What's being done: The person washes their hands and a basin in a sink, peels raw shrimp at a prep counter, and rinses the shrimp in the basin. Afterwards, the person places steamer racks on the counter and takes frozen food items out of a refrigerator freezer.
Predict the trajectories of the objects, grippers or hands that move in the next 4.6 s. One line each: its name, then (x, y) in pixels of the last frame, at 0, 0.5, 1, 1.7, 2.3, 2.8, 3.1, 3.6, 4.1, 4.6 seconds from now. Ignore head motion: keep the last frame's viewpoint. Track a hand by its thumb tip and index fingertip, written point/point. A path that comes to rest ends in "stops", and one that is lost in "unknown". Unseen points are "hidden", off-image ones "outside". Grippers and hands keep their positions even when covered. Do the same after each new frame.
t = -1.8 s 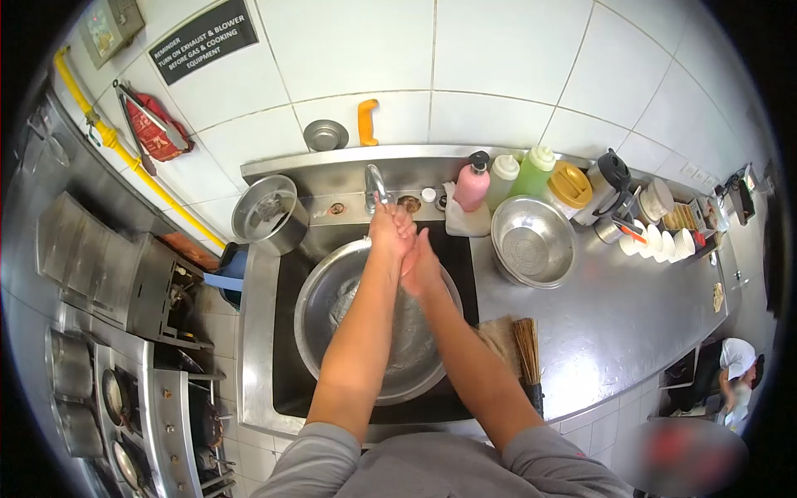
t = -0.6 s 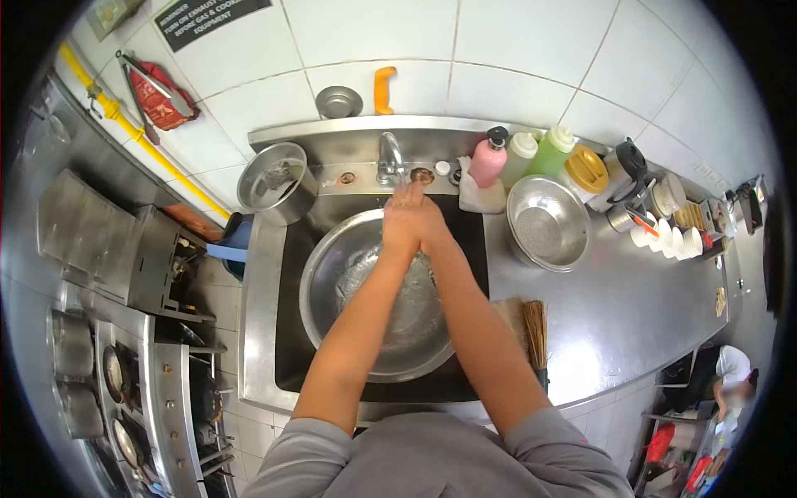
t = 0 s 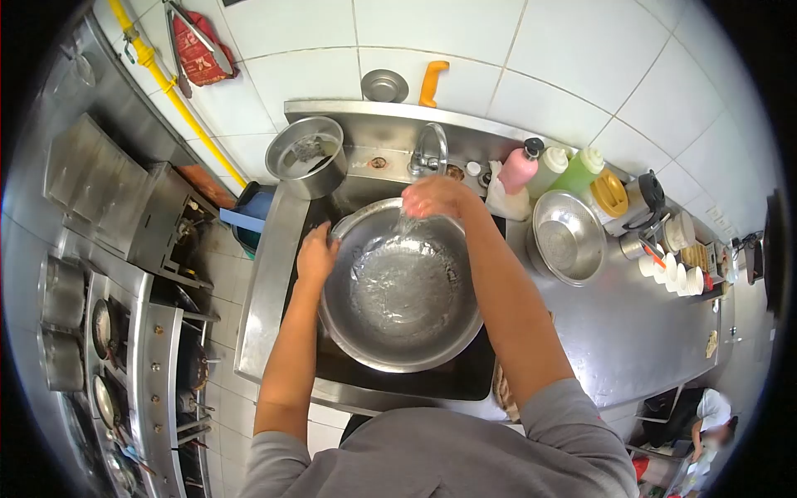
left hand: (337, 238)/(330, 223) (323, 288)/(315, 279) (390, 244)/(390, 229) (456, 164)/(461, 169) (393, 203)/(393, 190) (334, 250)/(325, 240) (329, 289)/(318, 273) (328, 255)/(327, 247) (326, 272)/(314, 254) (343, 316)/(339, 309)
right hand: (414, 184)/(407, 192) (425, 189)/(430, 188) (419, 197)/(407, 199) (452, 189)/(430, 195) (434, 192)/(427, 195) (420, 191)/(418, 194) (410, 197)/(413, 205) (422, 199)/(421, 205) (411, 194)/(411, 202) (414, 197)/(413, 199)

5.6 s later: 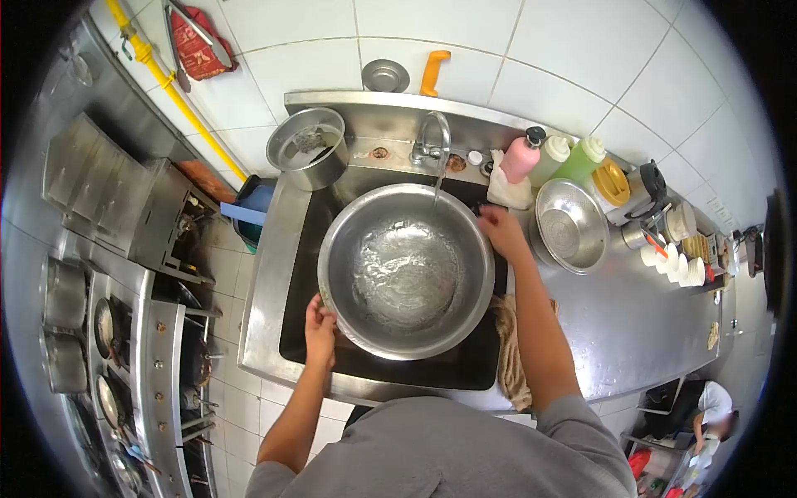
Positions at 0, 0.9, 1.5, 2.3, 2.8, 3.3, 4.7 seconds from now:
large steel basin: (406, 271) (339, 311) (404, 287) (399, 291) (404, 281) (406, 275) hidden
left hand: (332, 310)/(325, 296) (345, 293)/(343, 285) (313, 284)/(314, 279) (358, 314)/(375, 311) (343, 289)/(361, 281) (348, 288)/(362, 278) (634, 437)/(630, 432)
right hand: (479, 219)/(481, 209) (370, 398)/(361, 391) (490, 278)/(485, 274) (441, 351)/(453, 337) (444, 338)/(453, 325) (447, 357)/(456, 342) outside

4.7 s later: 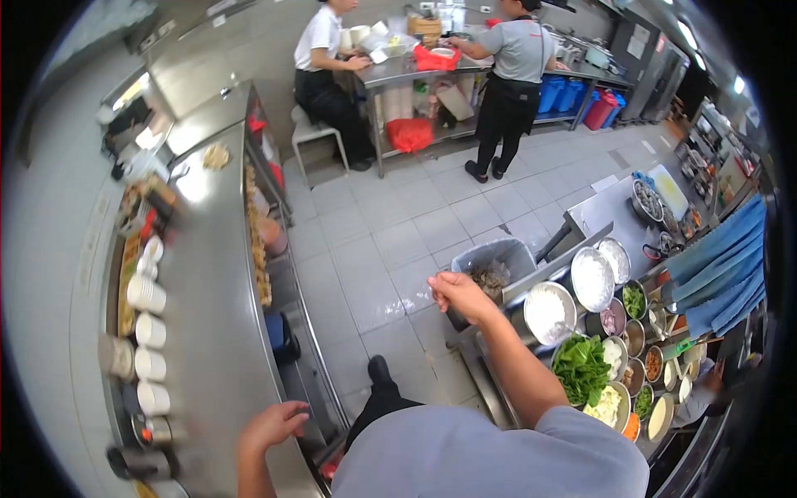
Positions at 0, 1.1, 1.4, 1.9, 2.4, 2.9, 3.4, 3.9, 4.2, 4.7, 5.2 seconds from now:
large steel bowl of peeled shrimp: (646, 200) (646, 200) (646, 200) (646, 200) (646, 200) (642, 209) (640, 218) stops
bunch of whole raw shrimp: hidden hidden hidden hidden hidden hidden hidden hidden hidden (673, 219) (678, 196)
left hand: (306, 417)/(306, 412) (407, 173)/(403, 176) (438, 154)/(434, 158) (527, 141)/(524, 144) (596, 148)/(593, 152) (664, 183)/(665, 188) (673, 204)/(677, 211) (669, 208)/(676, 218) (667, 212)/(677, 223) (670, 211)/(679, 223) (680, 193)/(684, 203)
right hand: (432, 278)/(441, 295) (503, 206)/(499, 210) (528, 194)/(525, 199) (577, 172)/(577, 181) (651, 212)/(650, 218) (645, 216)/(647, 222) (649, 213)/(653, 219) (666, 200)/(672, 205) (665, 203)/(669, 211) (669, 199)/(672, 209) (670, 209)/(679, 220)

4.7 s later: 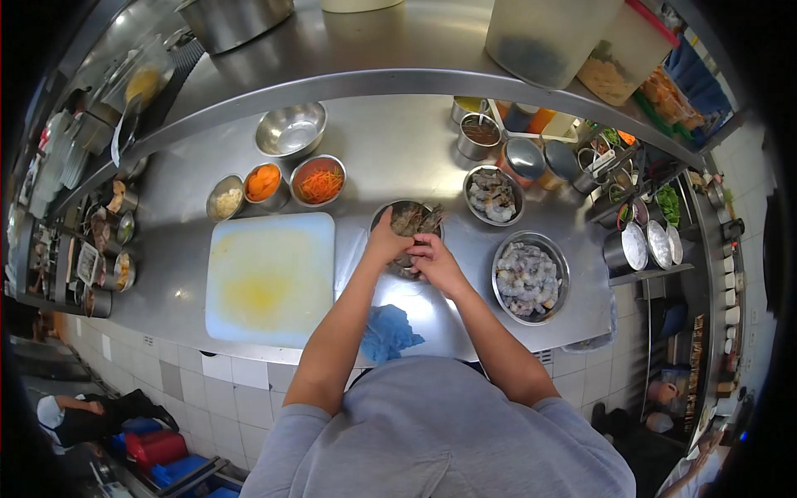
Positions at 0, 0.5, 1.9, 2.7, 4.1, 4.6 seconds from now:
bunch of whole raw shrimp: (408, 224) (325, 249) (285, 273) stops
whole raw shrimp with dark tail: hidden (417, 228) (469, 239) (484, 232) (314, 253) (312, 263)
left hand: (409, 241)/(385, 207) (323, 245)/(317, 223) (441, 245)/(451, 228) (475, 243)/(480, 245) (316, 260)/(310, 245) (418, 255)/(401, 224)
right hand: (413, 259)/(416, 239) (411, 244)/(434, 207) (475, 243)/(477, 224) (497, 237)/(499, 218) (379, 252)/(370, 236) (418, 249)/(427, 236)

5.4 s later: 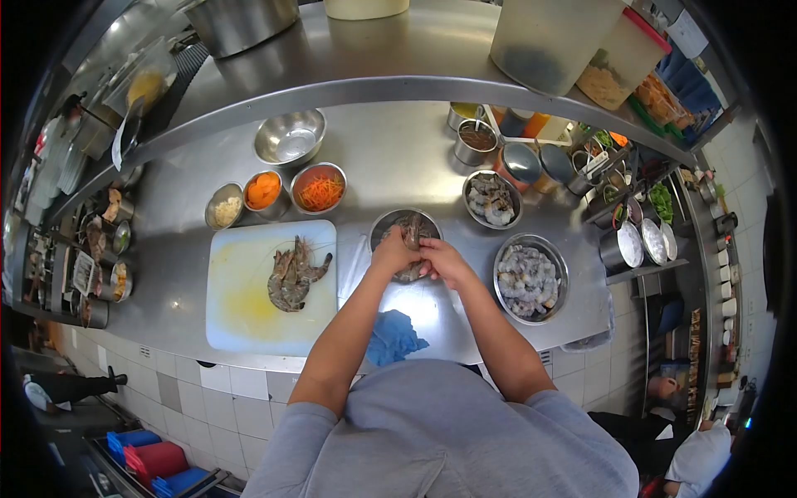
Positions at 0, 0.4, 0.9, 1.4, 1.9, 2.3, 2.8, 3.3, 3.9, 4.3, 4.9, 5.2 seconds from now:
whole raw shrimp: hidden hidden (402, 221) (408, 241) (394, 271) (461, 251) (450, 248) (450, 249) (467, 250) (473, 248) (473, 255) (456, 250)
handful of whole raw shrimp: hidden hidden hidden hidden hidden hidden (423, 233) (424, 233) (365, 218) (399, 221) (412, 240) (412, 240)
left hand: (422, 257)/(401, 231) (418, 243)/(400, 223) (411, 231)/(407, 217) (410, 241)/(406, 225) (390, 242)/(387, 237) (413, 240)/(393, 221) (438, 246)/(404, 221) (436, 251)/(403, 219) (366, 215)/(362, 199) (407, 232)/(386, 211) (356, 230)/(354, 215) (284, 238)/(284, 228)
right hand: (420, 253)/(418, 245) (423, 267)/(426, 244) (420, 280)/(421, 261) (416, 260)/(423, 234) (395, 287)/(395, 257) (456, 259)/(460, 240) (439, 261)/(447, 242) (439, 261)/(448, 241) (455, 259)/(463, 240) (468, 258)/(473, 238) (484, 256)/(470, 246) (460, 248)/(455, 233)

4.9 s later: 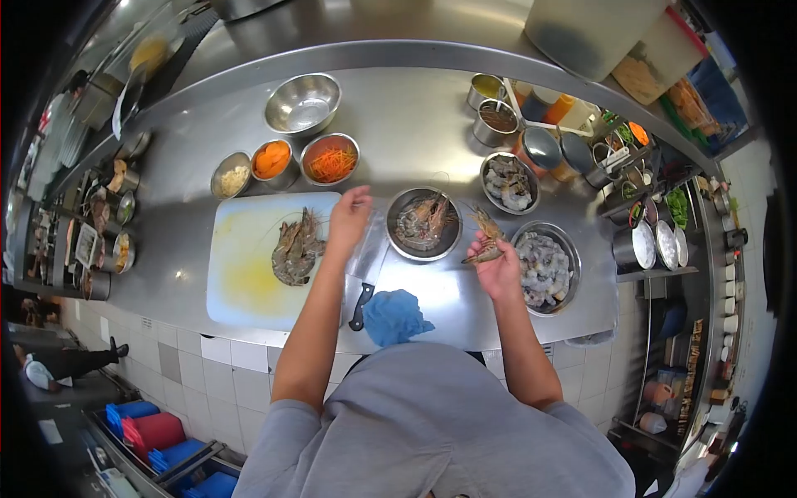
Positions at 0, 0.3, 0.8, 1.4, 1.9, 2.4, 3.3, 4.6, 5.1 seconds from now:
bunch of whole raw shrimp: (293, 254) (293, 254) (293, 254) (296, 252) (277, 267) (283, 263) stops
whole raw shrimp: (488, 239) (471, 232) (434, 224) hidden hidden hidden hidden hidden hidden
whole raw shrimp: hidden hidden hidden hidden hidden hidden (423, 222) (477, 254) (489, 250)
left hand: (367, 204)/(366, 189) (291, 209)/(291, 198) (255, 257)/(255, 253) (293, 268)/(280, 256) (259, 283)/(250, 272) (276, 275)/(265, 264) (305, 239)/(299, 226) (439, 251)/(433, 205) (414, 221)/(407, 196)
right hand: (499, 241)/(485, 229) (475, 230)/(471, 214) (439, 243)/(441, 215) (333, 264)/(321, 237) (329, 252)/(309, 231) (322, 263)/(308, 242) (439, 231)/(430, 227) (491, 244)/(482, 238) (504, 241)/(491, 228)

